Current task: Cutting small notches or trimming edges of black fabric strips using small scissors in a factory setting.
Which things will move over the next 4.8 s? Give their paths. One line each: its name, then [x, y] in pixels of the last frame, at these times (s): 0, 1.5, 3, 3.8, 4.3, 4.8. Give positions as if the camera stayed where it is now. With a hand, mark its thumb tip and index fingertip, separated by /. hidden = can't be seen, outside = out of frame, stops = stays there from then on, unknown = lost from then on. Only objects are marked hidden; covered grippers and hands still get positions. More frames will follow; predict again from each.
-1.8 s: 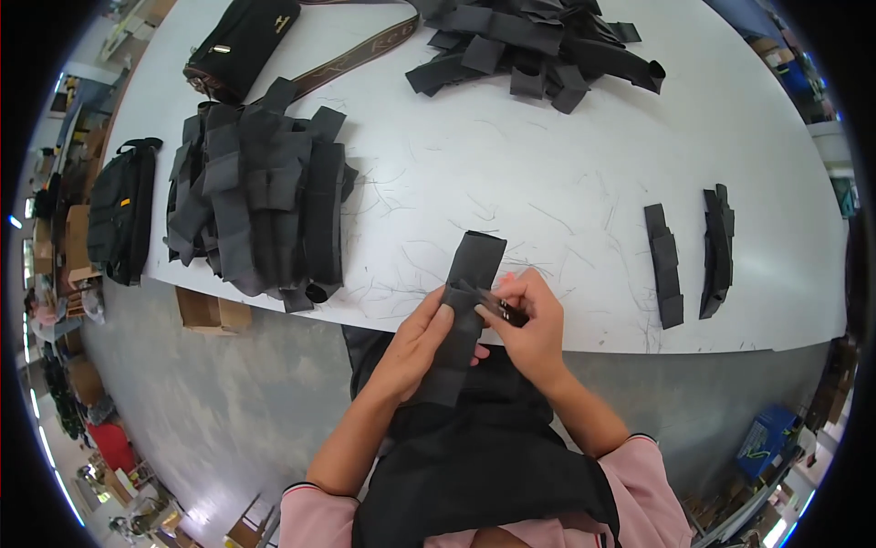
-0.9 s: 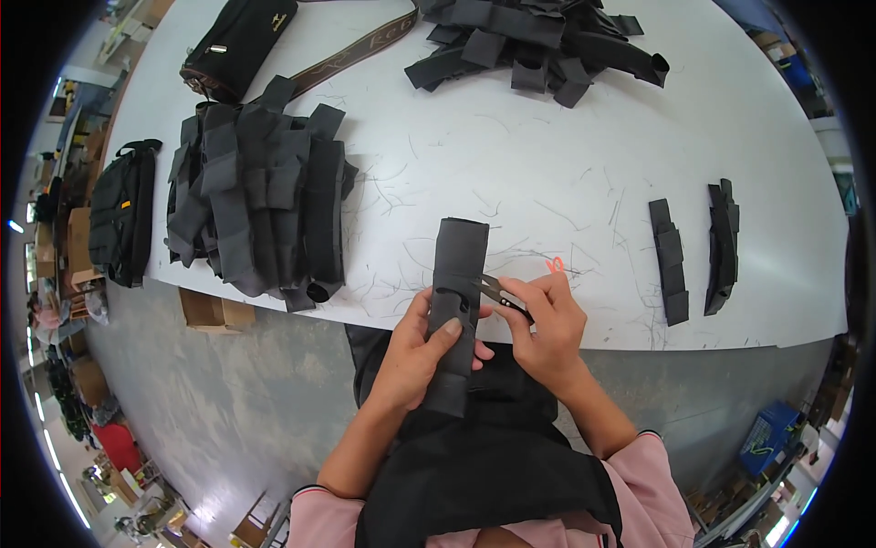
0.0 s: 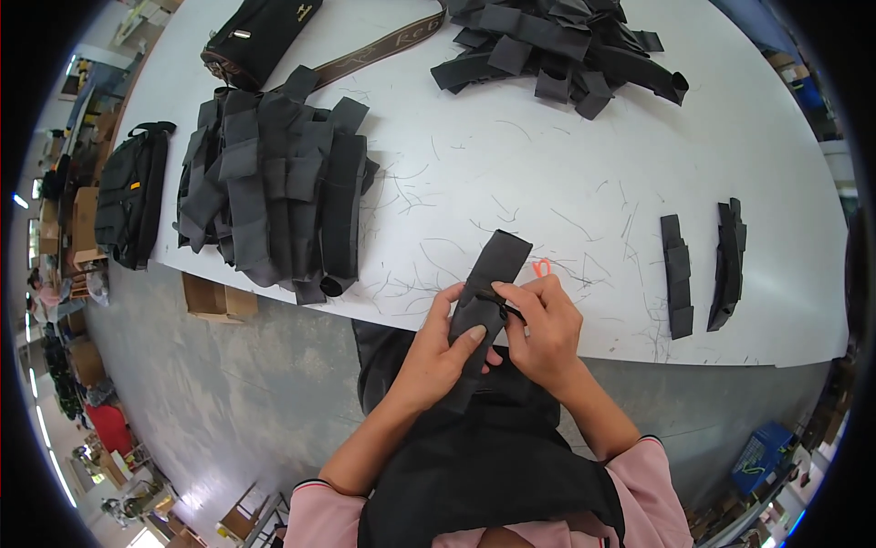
black fabric strip: [479, 312] [475, 311] [467, 319] [468, 316] [473, 319] [454, 303]
thread snips with orange cord: [505, 307] [499, 291] [496, 338] [492, 335] [494, 339] [520, 337]
left hand: [483, 328]/[468, 288] [479, 325]/[471, 286] [471, 347]/[470, 293] [475, 345]/[469, 287] [479, 350]/[477, 294] [460, 318]/[454, 272]
right hand: [509, 308]/[504, 284] [513, 300]/[502, 276] [499, 348]/[492, 328] [490, 348]/[487, 329] [493, 348]/[492, 331] [510, 345]/[513, 325]

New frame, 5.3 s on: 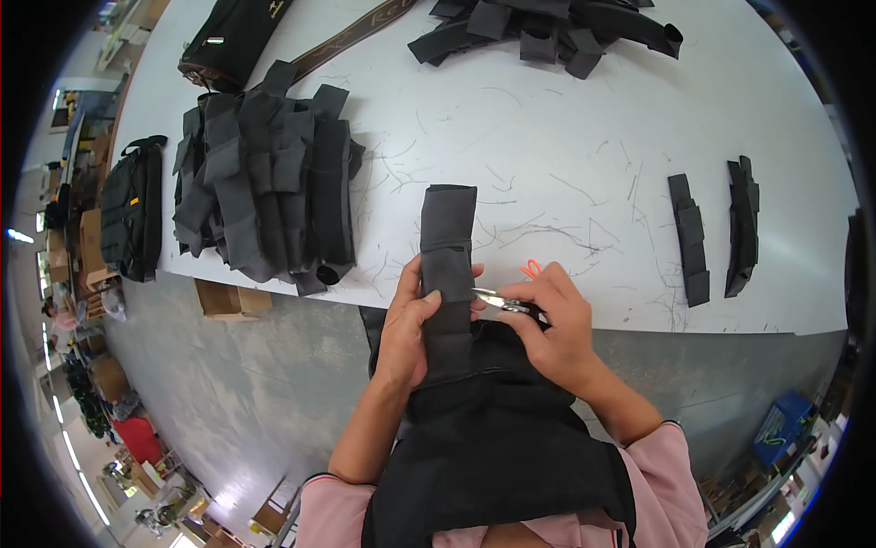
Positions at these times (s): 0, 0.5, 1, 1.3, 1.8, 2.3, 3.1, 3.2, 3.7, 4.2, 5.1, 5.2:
black fabric strip: [446, 284] [443, 282] [442, 282] [443, 280] [445, 275] [456, 280] [464, 281] [462, 281] [453, 277] [461, 296] [447, 248] [453, 248]
thread snips with orange cord: [511, 306] [497, 310] [498, 312] [496, 311] [505, 302] [504, 292] [508, 287] [505, 285] [508, 275] [515, 297] [511, 280] [522, 276]
left hand: [438, 291]/[442, 248] [446, 304]/[432, 249] [447, 306]/[436, 251] [445, 303]/[439, 253] [446, 299]/[439, 251] [438, 286]/[450, 246] [459, 286]/[430, 226] [457, 289]/[430, 227] [450, 288]/[429, 229] [458, 299]/[444, 236] [440, 297]/[447, 242] [447, 291]/[445, 240]
right hand: [507, 313]/[510, 296] [494, 317]/[497, 296] [497, 318]/[504, 296] [495, 318]/[500, 296] [501, 310]/[507, 289] [495, 309]/[499, 276] [481, 293]/[482, 275] [481, 297]/[481, 277] [502, 291]/[503, 271] [496, 304]/[494, 273] [508, 287]/[513, 270] [512, 290]/[519, 272]

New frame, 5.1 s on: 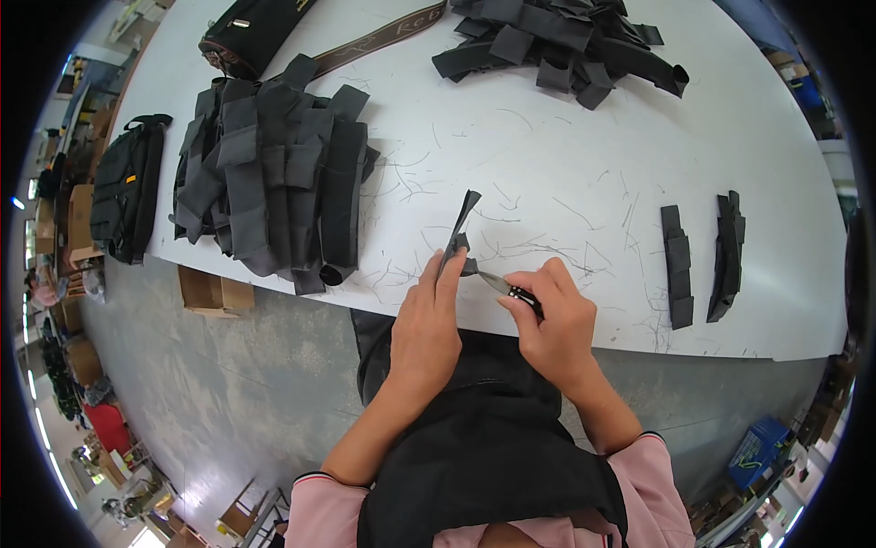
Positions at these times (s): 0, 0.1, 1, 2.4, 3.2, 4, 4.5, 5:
black fabric strip: [453, 258] [458, 258] [418, 261] [413, 262] [426, 262] [448, 266] [451, 268] [453, 272]
thread snips with orange cord: [513, 292] [523, 289] [480, 349] [500, 345] [485, 353] [476, 404] [502, 337] [521, 339]
left hand: [442, 305]/[454, 251] [448, 299]/[451, 250] [407, 248]/[400, 222] [400, 251]/[382, 225] [404, 245]/[400, 219] [440, 255]/[446, 225] [442, 259]/[439, 228] [445, 264]/[438, 232]
right hand: [509, 298]/[517, 282] [513, 301]/[521, 285] [482, 357]/[486, 339] [499, 350]/[508, 335] [489, 359]/[493, 342] [482, 380]/[469, 376] [508, 349]/[508, 325] [507, 345]/[514, 323]

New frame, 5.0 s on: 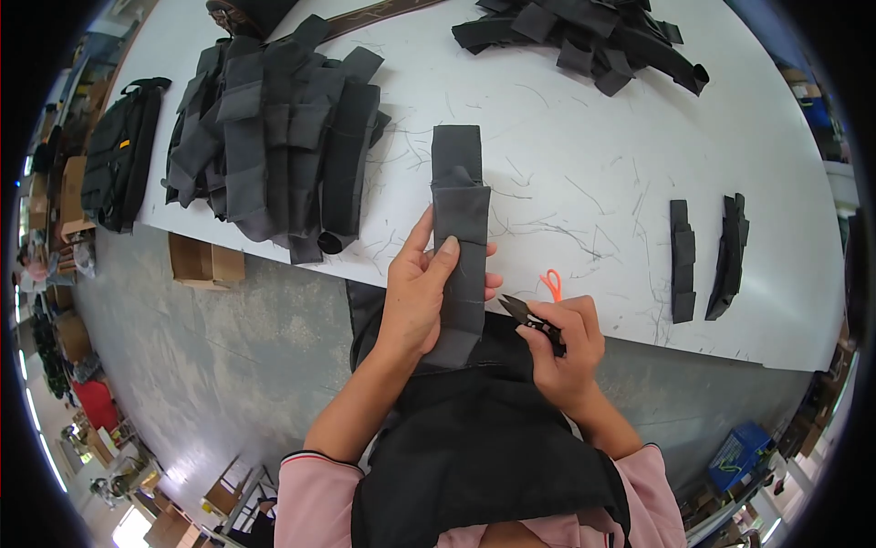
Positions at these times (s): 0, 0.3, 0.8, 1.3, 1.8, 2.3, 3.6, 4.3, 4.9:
black fabric strip: [463, 247] [462, 248] [465, 251] [468, 255] [470, 256] [472, 259] [466, 295] [478, 307] [489, 299]
thread snips with orange cord: [531, 321] [502, 322] [503, 326] [510, 332] [485, 331] [502, 325] [513, 284] [523, 302] [515, 311]
left hand: [456, 237]/[448, 204] [455, 237]/[448, 203] [456, 242]/[450, 208] [459, 248]/[451, 213] [451, 250]/[459, 215] [451, 254]/[465, 221] [472, 328]/[455, 313] [477, 342]/[449, 330] [488, 334]/[488, 318]
right hand: [515, 327]/[526, 304] [506, 329]/[512, 312] [512, 337]/[511, 318] [512, 342]/[516, 322] [490, 340]/[496, 322] [499, 334]/[508, 314] [504, 287]/[512, 267] [522, 309]/[521, 284] [509, 325]/[520, 302]

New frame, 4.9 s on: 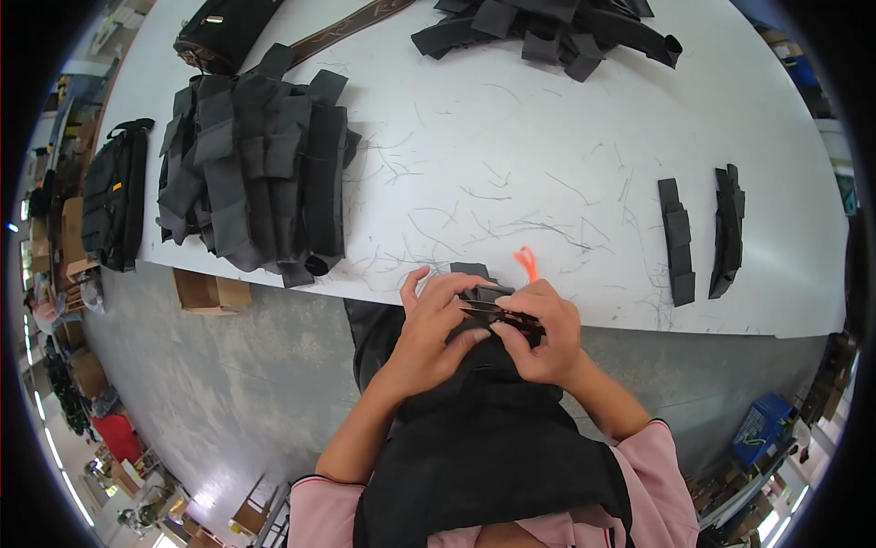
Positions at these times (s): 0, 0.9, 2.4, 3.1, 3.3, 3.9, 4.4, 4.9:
black fabric strip: [476, 304] [469, 284] [471, 322] [470, 326] [474, 328] [474, 326] [461, 320] [462, 326]
thread snips with orange cord: [500, 315] [506, 307] [503, 308] [502, 312] [510, 316] [509, 311] [517, 321] [534, 318]
left hand: [479, 338]/[476, 323] [466, 312]/[457, 312] [489, 344]/[467, 304] [490, 349]/[470, 307] [494, 351]/[473, 308] [493, 349]/[475, 306] [480, 339]/[461, 294] [488, 361]/[465, 298]
right hand: [496, 329]/[502, 306] [507, 315]/[507, 287] [506, 319]/[503, 296] [507, 321]/[505, 301] [507, 326]/[511, 305] [511, 317]/[511, 298] [516, 330]/[522, 308] [526, 326]/[532, 306]

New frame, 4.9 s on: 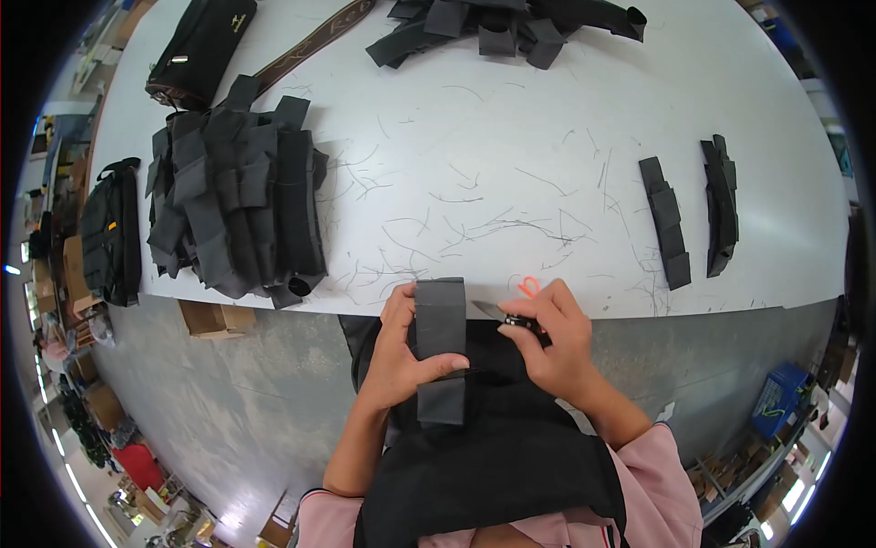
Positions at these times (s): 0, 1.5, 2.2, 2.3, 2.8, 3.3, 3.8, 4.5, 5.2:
black fabric strip: [441, 333] [456, 303] [419, 294] [422, 269] [416, 279] [427, 279] [424, 283] [417, 280] [427, 296]
thread snips with orange cord: [512, 319] [527, 313] [458, 381] [472, 355] [471, 263] [473, 287] [469, 302] [505, 279] [525, 278]
left hand: [469, 366]/[443, 304] [456, 317]/[445, 312] [385, 225]/[404, 237] [382, 239]/[391, 239] [422, 298]/[419, 288] [431, 291]/[430, 284] [442, 299]/[435, 296] [426, 289]/[420, 305] [417, 275]/[432, 278]
right hand: [506, 327]/[507, 307] [486, 299]/[484, 280] [462, 351]/[440, 345] [459, 334]/[444, 323] [451, 291]/[455, 270] [479, 296]/[472, 271] [471, 303]/[462, 279] [491, 293]/[492, 258] [484, 275]/[482, 271]

